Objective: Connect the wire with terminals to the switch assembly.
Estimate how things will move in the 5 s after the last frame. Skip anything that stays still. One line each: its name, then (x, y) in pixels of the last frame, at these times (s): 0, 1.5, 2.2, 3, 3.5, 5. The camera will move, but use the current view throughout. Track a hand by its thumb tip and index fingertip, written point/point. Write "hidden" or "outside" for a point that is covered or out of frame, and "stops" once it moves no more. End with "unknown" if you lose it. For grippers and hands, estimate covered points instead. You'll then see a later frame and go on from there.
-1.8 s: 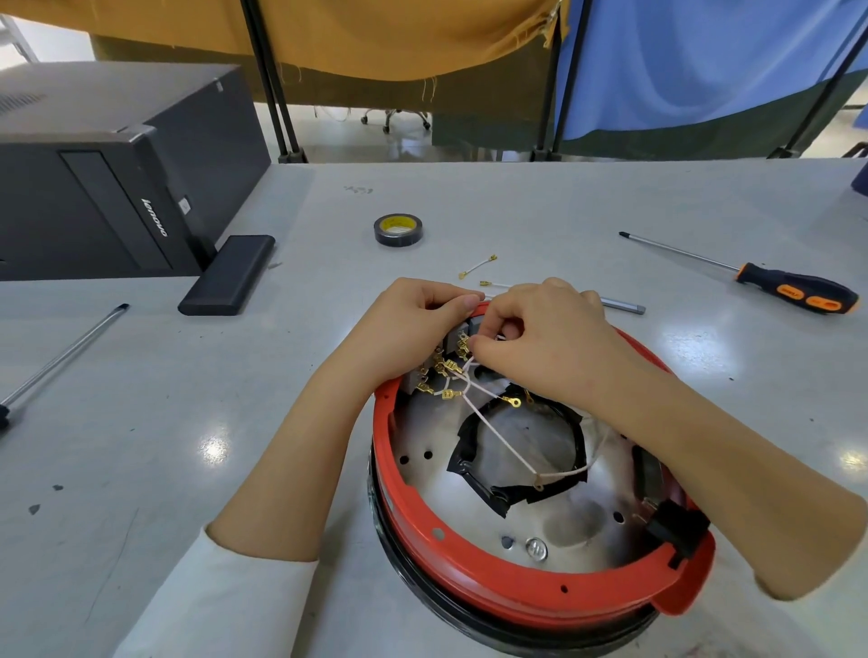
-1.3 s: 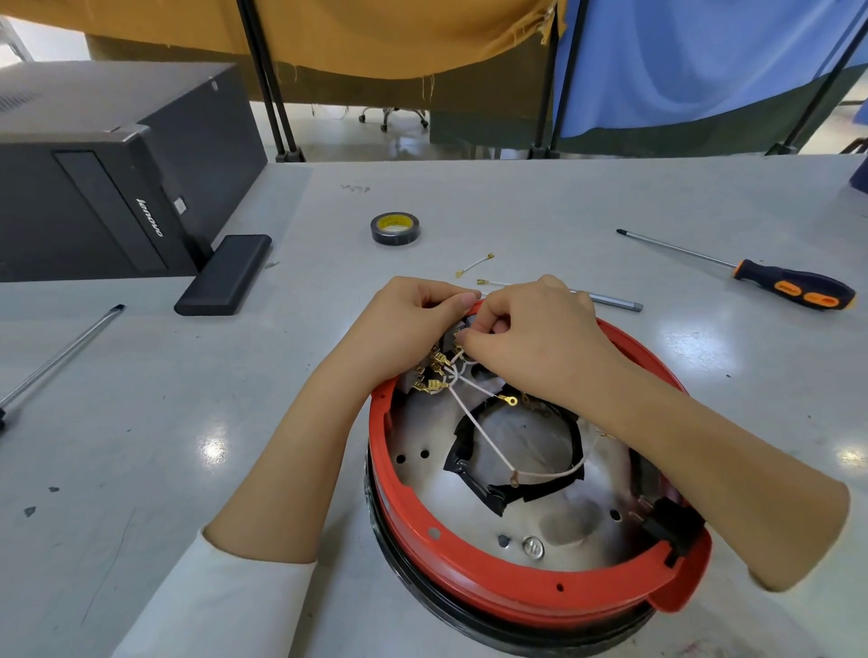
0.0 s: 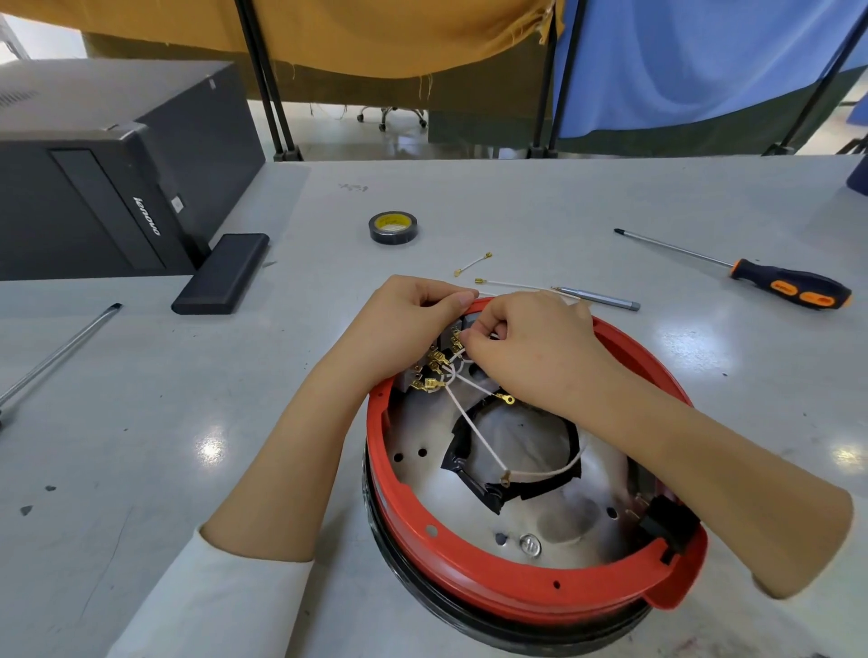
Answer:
left hand: (476, 291)/(494, 296) (455, 296)/(471, 287) (456, 297)/(484, 297) (456, 296)/(491, 300) (460, 296)/(489, 301) (452, 300)/(475, 297)
right hand: (462, 324)/(471, 351) (454, 332)/(459, 340) (426, 357)/(442, 351) (427, 355)/(446, 355) (432, 352)/(432, 349) (445, 355)/(428, 350)

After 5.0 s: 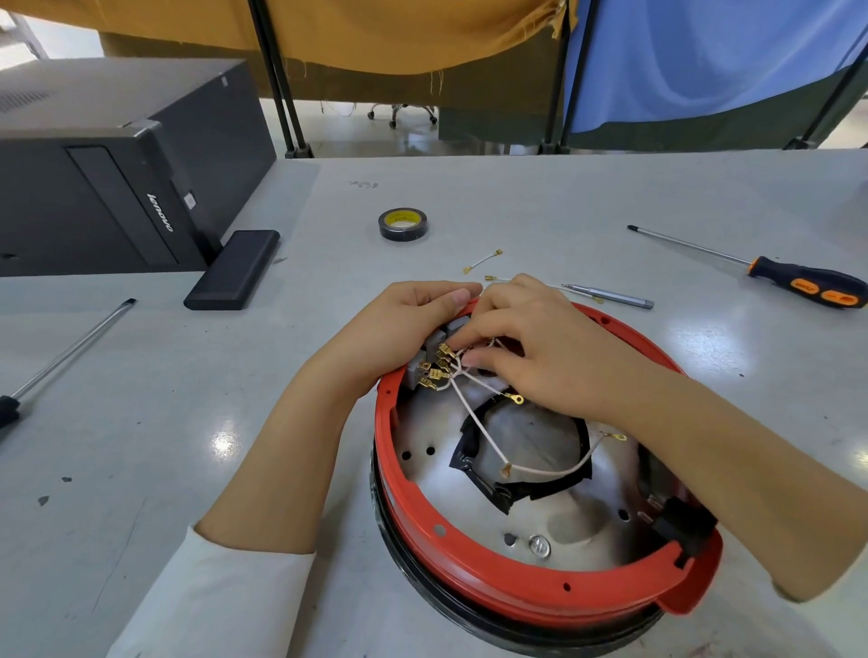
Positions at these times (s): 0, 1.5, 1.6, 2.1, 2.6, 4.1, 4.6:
branched white wire harness with brass terminals: (461, 380) (454, 392) (453, 392) (463, 398) (459, 397) (445, 392) (460, 372)
left hand: (462, 296)/(485, 293) (451, 289)/(460, 274) (446, 308)/(452, 284) (440, 319)/(447, 293) stops
right hand: (455, 351)/(437, 346) (437, 364)/(432, 368) (430, 366)/(430, 369) (436, 366)/(441, 372) (433, 364)/(444, 374) (424, 360)/(439, 380) (488, 328)/(473, 327)

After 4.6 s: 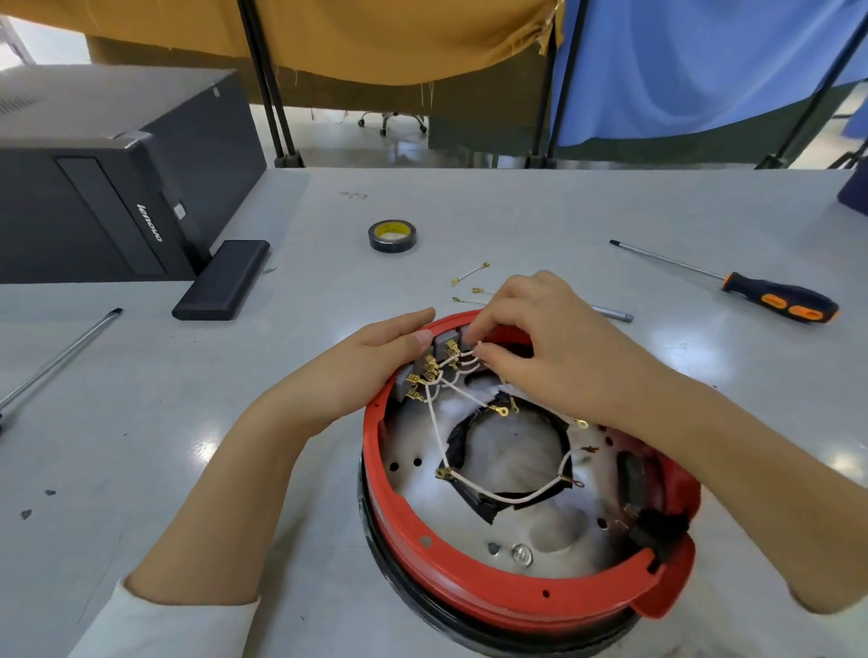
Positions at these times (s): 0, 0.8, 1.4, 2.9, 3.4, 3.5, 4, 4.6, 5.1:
round red and black cooker base: (526, 472) (483, 455) (456, 439) stops
branched white wire harness with brass terminals: (448, 384) (419, 380) (404, 373) stops
left hand: (430, 331)/(439, 307) (387, 331)/(398, 288) (424, 308)/(443, 291) stops
right hand: (475, 342)/(460, 340) (543, 358)/(515, 344) (528, 436)/(525, 451) (462, 505)/(478, 506) (466, 490)/(474, 486) (465, 493)/(471, 487) (474, 501)/(484, 493) (475, 505)/(482, 497) (476, 515)/(485, 502)

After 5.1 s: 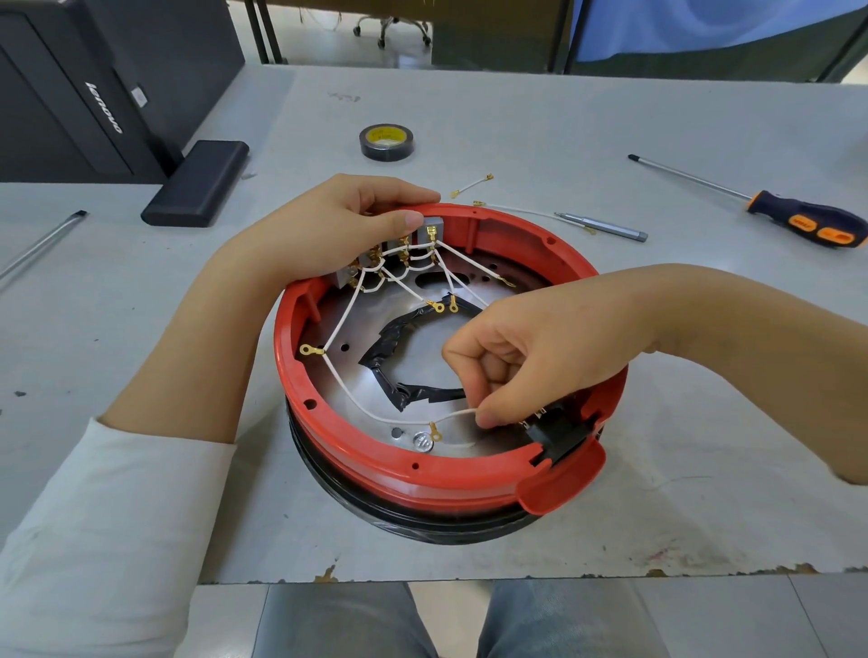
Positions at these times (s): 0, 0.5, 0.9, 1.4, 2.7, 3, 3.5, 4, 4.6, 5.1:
branched white wire harness with brass terminals: (389, 278) (389, 277) (391, 277) (391, 277) (403, 264) (410, 252) (412, 251) (412, 252) (407, 279) (407, 279)
long white wire with terminals: (533, 212) (533, 212) (533, 212) (533, 212) (533, 212) (533, 212) (533, 212) (533, 212) (533, 212) (504, 213)
left hand: (418, 211)/(443, 194) (418, 210)/(442, 193) (416, 211)/(439, 195) (417, 211)/(440, 193) (499, 476)/(454, 446) (490, 472)/(385, 452) (477, 450)/(392, 456) (484, 472)/(393, 461) (446, 175)/(453, 177) (437, 196)/(454, 198)
right hand: (466, 423)/(476, 410) (481, 423)/(510, 410) (475, 418)/(513, 410) (477, 422)/(516, 412) (439, 403)/(456, 415) (419, 391)/(460, 402) (425, 400)/(468, 407) (417, 403)/(464, 415) (540, 196)/(554, 243) (512, 194)/(503, 209)

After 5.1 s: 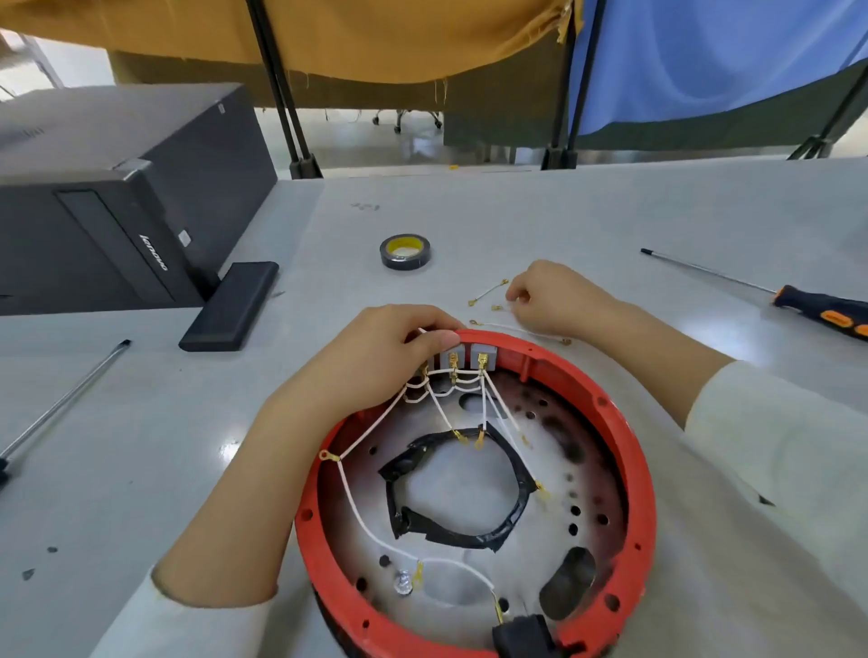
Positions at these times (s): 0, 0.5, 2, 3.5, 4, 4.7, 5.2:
round red and black cooker base: (473, 502) (472, 513) (490, 516) (511, 505) stops
long white wire with terminals: (522, 315) (524, 308) (579, 452) (499, 484) (493, 484) stops
left hand: (456, 328)/(472, 335) (491, 342)/(488, 338) (379, 379)/(393, 361) (396, 368)/(421, 346) stops
right hand: (528, 301)/(521, 312) (505, 298)/(503, 299) (437, 396)/(441, 405) (412, 410)/(409, 425) (411, 418)/(405, 429) (410, 421)/(404, 429) (410, 421)/(402, 423)

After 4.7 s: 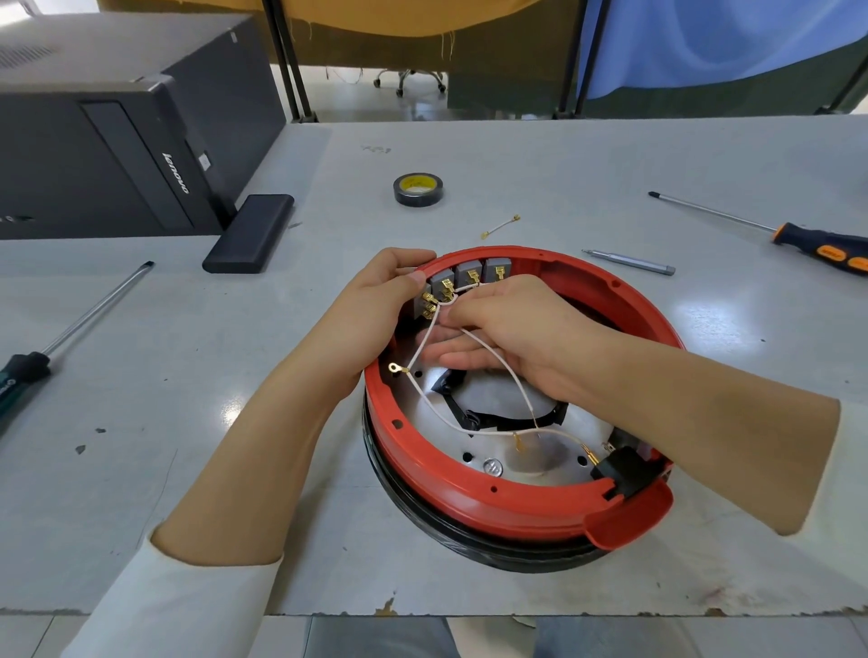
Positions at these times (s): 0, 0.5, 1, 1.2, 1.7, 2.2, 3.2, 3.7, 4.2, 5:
round red and black cooker base: (522, 400) (522, 400) (520, 403) (518, 403) (475, 404) (480, 397) (470, 410) (481, 413) (483, 418) (556, 419)
long white wire with terminals: (505, 364) (508, 367) (492, 376) stops
short white wire with terminals: (500, 227) (500, 227) (500, 227) (500, 227) (500, 227) (500, 225) (544, 191) (586, 251) (526, 261) (519, 193)
short white wire with terminals: hidden hidden hidden hidden (511, 256) (524, 242) (548, 226) hidden hidden (553, 214)
left hand: (418, 276)/(441, 259) (420, 276)/(441, 259) (431, 260)/(456, 242) (497, 230)/(507, 238) (450, 254)/(460, 252) (474, 248)/(492, 250) (484, 236)/(495, 256) (402, 262)/(400, 269) (477, 272)/(476, 254) (456, 278)/(465, 248)
right hand: (432, 320)/(427, 326) (432, 320)/(424, 323) (525, 255)/(507, 268) (561, 230)/(535, 231) (535, 256)/(529, 251) (529, 244)/(537, 240) (538, 223)/(542, 213) (556, 294)/(589, 300) (519, 287)/(528, 272) (522, 226)/(491, 201)

